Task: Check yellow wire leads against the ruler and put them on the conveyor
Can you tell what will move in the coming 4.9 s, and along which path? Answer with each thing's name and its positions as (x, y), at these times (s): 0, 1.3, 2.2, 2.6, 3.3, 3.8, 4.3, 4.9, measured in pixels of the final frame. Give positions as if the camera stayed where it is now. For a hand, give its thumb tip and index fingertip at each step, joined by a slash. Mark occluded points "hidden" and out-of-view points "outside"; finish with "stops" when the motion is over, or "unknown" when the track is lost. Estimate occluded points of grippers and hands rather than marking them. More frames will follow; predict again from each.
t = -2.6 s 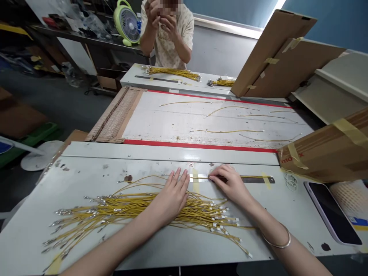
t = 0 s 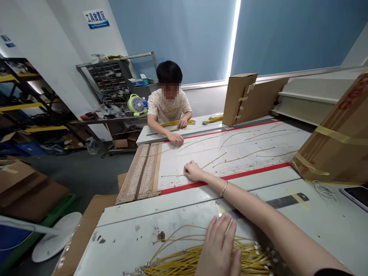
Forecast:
yellow wire lead: (194, 170) (230, 166) stops
yellow wire lead: hidden hidden (257, 219) (260, 213) (250, 212) (257, 213) (253, 211) (255, 214)
left hand: (231, 248)/(237, 222) (242, 235)/(244, 222) (219, 239)/(222, 247) (211, 233)/(217, 235) (199, 230)/(202, 237) (203, 229)/(206, 238) (212, 236)/(215, 234) (206, 236)/(212, 240)
right hand: (183, 175)/(186, 174) (260, 222)/(265, 228) unknown

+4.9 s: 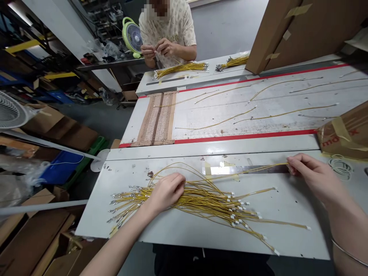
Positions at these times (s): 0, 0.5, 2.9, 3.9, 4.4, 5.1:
yellow wire lead: (233, 174) (236, 174) hidden (242, 167) (237, 167) (235, 166)
left hand: (180, 182)/(185, 185) (164, 181)/(171, 186) (191, 168)/(193, 154) (197, 177)/(197, 163) (195, 176)/(197, 158) (196, 176)/(199, 163)

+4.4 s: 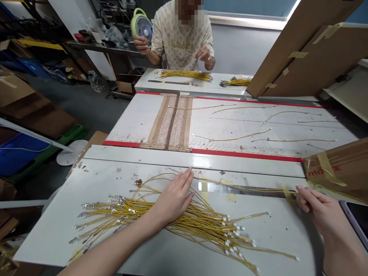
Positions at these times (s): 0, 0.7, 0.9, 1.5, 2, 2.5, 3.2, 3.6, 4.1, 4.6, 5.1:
yellow wire lead: (236, 186) (240, 184) (242, 187) (235, 183) (229, 176) (228, 175) (265, 184) (256, 190) (216, 187) (208, 177) (204, 173)
left hand: (192, 191)/(197, 172) (192, 191)/(197, 177) (193, 194)/(199, 182) (200, 203)/(206, 183) (198, 203)/(204, 182) (197, 202)/(203, 181) (194, 201)/(203, 183) (193, 200)/(202, 184) (196, 202)/(199, 185) (200, 204)/(199, 185) (199, 204)/(200, 185)
right hand: (297, 186)/(306, 207) (293, 188)/(299, 198) (294, 189)/(296, 193) (291, 187)/(292, 188) (288, 185)/(291, 187) (292, 186)/(292, 187) (295, 187)/(291, 185) (294, 186)/(288, 184) (267, 180)/(266, 181) (205, 183)/(206, 186) (208, 182)/(208, 188)

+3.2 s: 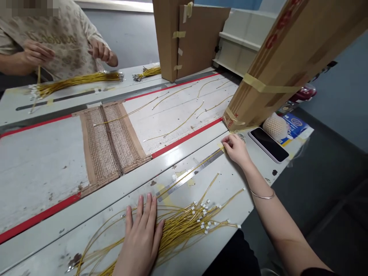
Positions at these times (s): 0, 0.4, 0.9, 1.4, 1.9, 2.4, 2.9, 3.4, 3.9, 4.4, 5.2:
yellow wire lead: (181, 178) (180, 180) (173, 188) (173, 185) (170, 185) (173, 187) (162, 63) (125, 157) (118, 164) (146, 146) (146, 146)
left hand: (160, 220)/(156, 197) (159, 219)/(157, 198) (163, 217)/(159, 198) (166, 217)/(159, 198) (166, 217)/(159, 197) (162, 218)/(158, 197) (166, 232)/(170, 209) (177, 240)/(177, 211) (182, 247)/(175, 209) (177, 235)/(172, 207) (179, 216)/(183, 225)
right hand: (225, 143)/(223, 143) (225, 143)/(221, 143) (207, 151)/(208, 152) (162, 193)/(165, 195) (164, 190)/(167, 194) (166, 189)/(168, 194) (159, 70)/(163, 75) (116, 161)/(118, 159) (129, 159)/(129, 160) (200, 195)/(200, 194) (200, 190)/(197, 189)

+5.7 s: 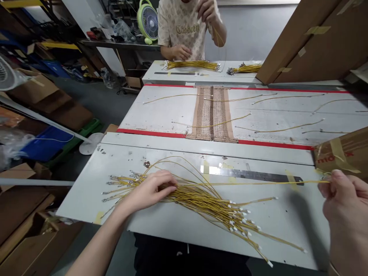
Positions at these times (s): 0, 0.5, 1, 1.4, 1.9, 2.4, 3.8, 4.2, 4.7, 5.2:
yellow wire lead: (253, 183) (251, 180) (256, 176) (253, 170) (240, 166) (236, 168) (223, 163) (216, 165) (214, 163) (218, 164)
left hand: (175, 184)/(175, 189) (166, 175)/(171, 178) (195, 178)/(198, 180) (202, 182)/(207, 174) (197, 171)/(201, 153) (198, 185)/(201, 168) (197, 180)/(200, 168) (198, 182)/(200, 168) (196, 183)/(200, 168) (198, 180)/(201, 167)
right hand: (321, 170)/(328, 191) (306, 170)/(308, 179) (306, 171)/(310, 186) (305, 170)/(309, 187) (298, 173)/(302, 185) (297, 171)/(302, 183) (241, 162)/(242, 170) (206, 168)/(207, 171) (210, 168)/(210, 172) (209, 168)/(209, 172)

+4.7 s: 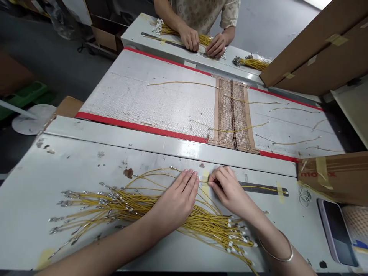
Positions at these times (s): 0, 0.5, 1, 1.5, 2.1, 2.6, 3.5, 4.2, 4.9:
yellow wire lead: (225, 184) (232, 187) outside (199, 117) (201, 122) (227, 129) stops
yellow wire lead: hidden hidden hidden hidden hidden hidden (223, 216) (291, 212) (244, 190)
left hand: (193, 198)/(200, 179) (199, 197)/(201, 179) (204, 216)/(214, 200) (203, 210)/(208, 195) (197, 241)/(212, 201) (195, 209)/(189, 207) (277, 219)/(275, 213) (213, 207)/(212, 206) (190, 178)/(192, 179)
right hand: (211, 181)/(211, 185) (210, 180)/(209, 184) (353, 64)/(349, 74) (181, 113)/(185, 113) (206, 127)/(205, 128) (238, 210)/(231, 206) (300, 217)/(283, 208) outside (304, 199)/(297, 191)

